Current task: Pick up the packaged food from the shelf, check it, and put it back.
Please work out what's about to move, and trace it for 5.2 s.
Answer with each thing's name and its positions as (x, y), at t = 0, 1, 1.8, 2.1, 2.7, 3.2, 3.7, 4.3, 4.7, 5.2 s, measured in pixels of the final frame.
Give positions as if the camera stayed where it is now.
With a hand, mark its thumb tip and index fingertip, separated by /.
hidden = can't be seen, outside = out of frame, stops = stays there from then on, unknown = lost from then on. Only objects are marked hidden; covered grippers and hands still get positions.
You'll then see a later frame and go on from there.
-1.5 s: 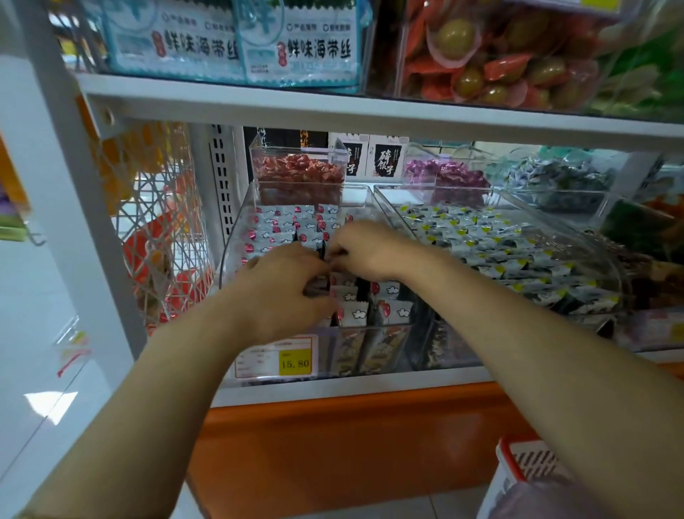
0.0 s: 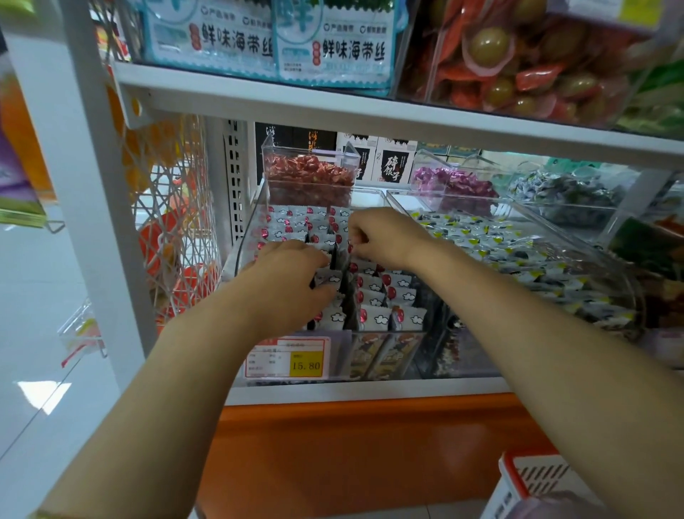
small cartoon-printed snack packet: (351, 246) (393, 241) (395, 256) (397, 264) (397, 282) (399, 259) (445, 224) (432, 233) (380, 228) (342, 252)
left hand: (335, 281)/(329, 254) (348, 238)/(355, 252) (352, 259)/(360, 250) (369, 259)/(371, 238) (381, 255)/(367, 273) (379, 257)/(384, 245) (354, 235)/(349, 222) (367, 269)/(357, 276) (365, 272)/(357, 282) (337, 263)/(324, 279)
right hand: (359, 241)/(357, 240) (445, 241)/(439, 253) (430, 254)/(430, 238) (424, 251)/(424, 247) (424, 248)/(427, 263) (429, 243)/(424, 238) (468, 218)/(471, 218) (449, 222)/(456, 220) (373, 219)/(387, 204) (360, 244)/(344, 252)

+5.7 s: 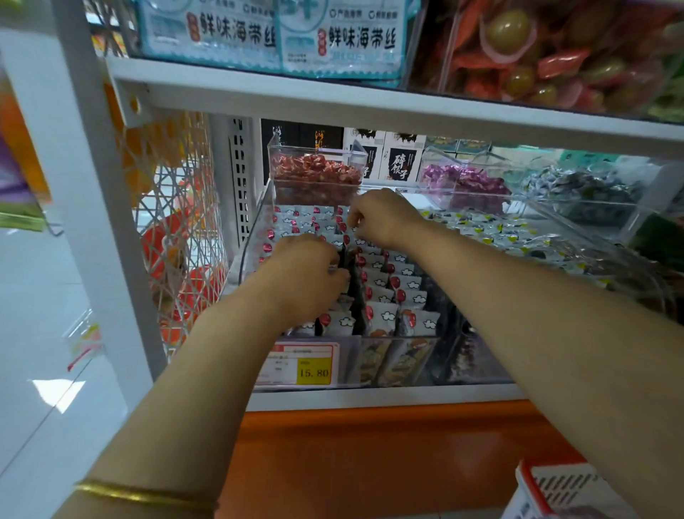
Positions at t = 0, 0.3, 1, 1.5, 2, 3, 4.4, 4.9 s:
small cartoon-printed snack packet: hidden (352, 240) (369, 220) (366, 232) (409, 249) (404, 244) (450, 226) (443, 224)
left hand: (345, 261)/(328, 278) (342, 259)/(326, 272) (339, 250)/(333, 246) (340, 243)/(339, 231) (344, 229)/(350, 223) (369, 234)/(360, 237) (347, 217)/(341, 216) (343, 246)/(330, 250)
right hand: (362, 225)/(349, 226) (360, 236)/(362, 241) (392, 186)/(390, 197) (400, 203)/(397, 208) (453, 223)/(452, 229) (437, 231)/(442, 232) (471, 216)/(487, 215) (462, 214)/(472, 219)

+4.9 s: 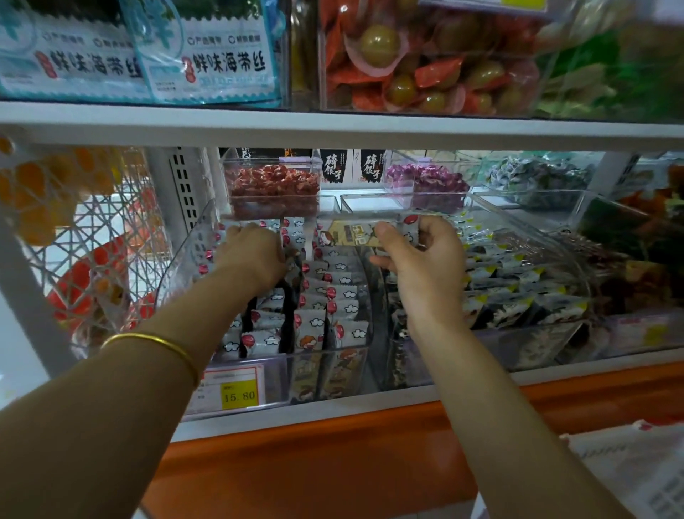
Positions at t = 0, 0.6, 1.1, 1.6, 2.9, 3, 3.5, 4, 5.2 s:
small cartoon-printed snack packet: (366, 232) (363, 224) (299, 239) hidden hidden hidden hidden hidden hidden
small cartoon-printed snack packet: hidden hidden hidden hidden (318, 210) (331, 218) (334, 266) (323, 256) (334, 294)
left hand: (284, 260)/(273, 264) (305, 261)/(305, 265) (290, 263)/(297, 264) (251, 251)/(271, 246) (242, 254)/(260, 242) (243, 252)/(259, 236) (280, 259)/(295, 268) (260, 256)/(264, 269) (314, 264)/(300, 280)
right hand: (381, 221)/(395, 225) (369, 213)/(384, 219) (296, 237)/(292, 223) (314, 241)/(296, 247) (348, 181)/(344, 184) (373, 189)/(373, 193) (385, 257)/(381, 265) (378, 262)/(376, 250) (368, 255)/(361, 277)

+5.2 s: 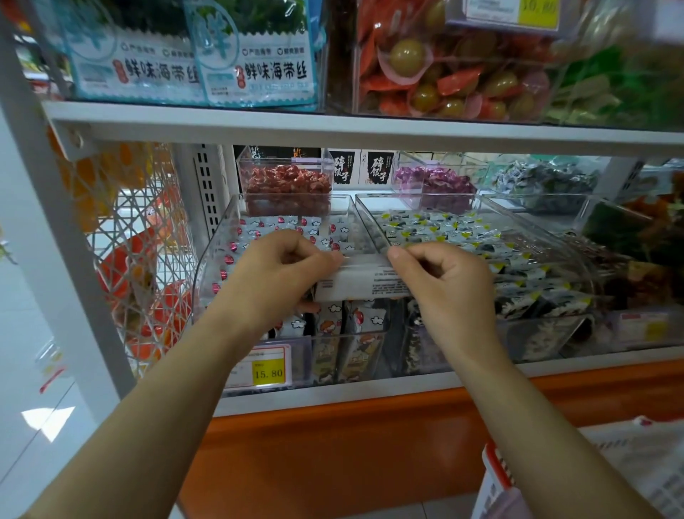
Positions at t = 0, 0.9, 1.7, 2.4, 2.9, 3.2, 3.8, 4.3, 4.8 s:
small cartoon-printed snack packet: (358, 280) (350, 248) (391, 228) (331, 214) (320, 226) (313, 240) hidden hidden hidden
small cartoon-printed snack packet: hidden hidden hidden hidden hidden hidden hidden (311, 232) (323, 195)
left hand: (341, 253)/(326, 267) (327, 254)/(335, 252) (332, 245)/(325, 236) (325, 256)/(321, 263) (324, 258)/(319, 262) (317, 251)/(317, 253) (299, 256)/(289, 273) (295, 258)/(294, 260) (277, 235)/(279, 225)
right hand: (390, 246)/(383, 265) (373, 256)/(382, 220) (402, 221)/(414, 218) (327, 200)/(336, 191) (314, 224)/(318, 212) (316, 234)/(308, 228) (312, 225)/(305, 225) (322, 223)/(317, 229) (349, 168)/(343, 173)

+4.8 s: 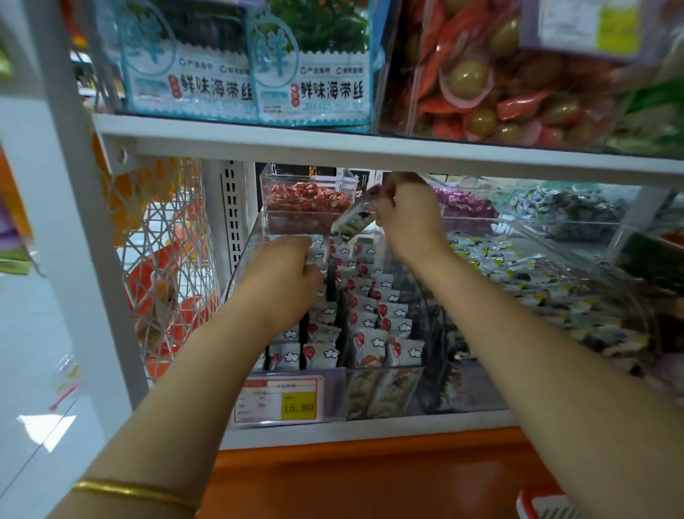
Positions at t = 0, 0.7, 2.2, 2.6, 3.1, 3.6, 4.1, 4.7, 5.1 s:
small cartoon-printed snack packet: (356, 216) (377, 272) (394, 302) (407, 296) (403, 252) (420, 221) (366, 224) (338, 232) (341, 235)
left hand: (310, 257)/(310, 245) (322, 248)/(331, 276) (373, 283)/(377, 287) (386, 281)/(385, 268) (348, 243)/(349, 244) (354, 250)/(338, 253) (357, 260)/(347, 265) (340, 266)/(347, 253) (339, 258)/(327, 256)
right hand: (385, 190)/(378, 195) (431, 268)/(424, 269) (422, 266)/(417, 294) (430, 258)/(430, 298) (421, 246)/(422, 236) (427, 214)/(434, 216) (364, 219)/(371, 205) (328, 241)/(331, 222) (342, 222)/(339, 225)

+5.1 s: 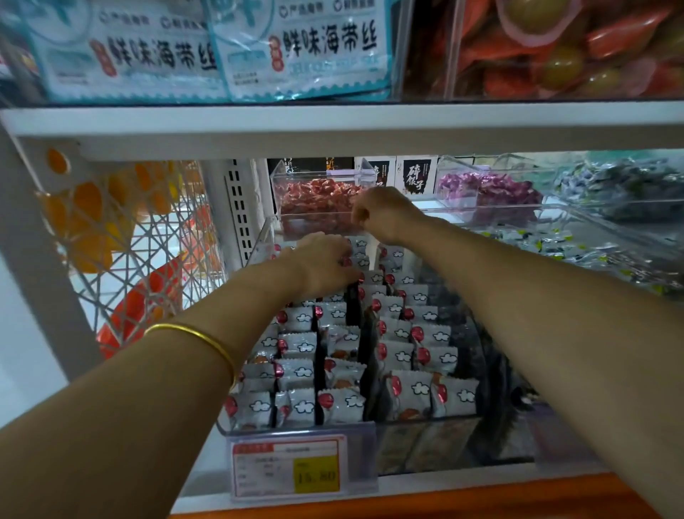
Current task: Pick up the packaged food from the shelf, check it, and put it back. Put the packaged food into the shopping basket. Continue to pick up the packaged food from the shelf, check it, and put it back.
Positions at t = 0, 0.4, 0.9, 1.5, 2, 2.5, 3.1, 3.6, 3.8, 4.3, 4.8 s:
small cartoon-printed snack packet: (361, 238) (361, 232) (411, 254) (406, 294) (417, 308) outside outside outside outside hidden hidden
left hand: (360, 267)/(346, 264) (358, 268)/(350, 278) (376, 277)/(356, 228) (405, 314)/(392, 279) (414, 326)/(417, 278) outside outside outside outside (523, 395)/(527, 376) (413, 357)/(422, 338)
right hand: (361, 222)/(358, 226) (359, 213)/(362, 223) (443, 216)/(444, 226) (424, 265)/(431, 265) (458, 292)/(452, 281) outside outside outside outside (589, 347)/(571, 345) (433, 375)/(423, 357)

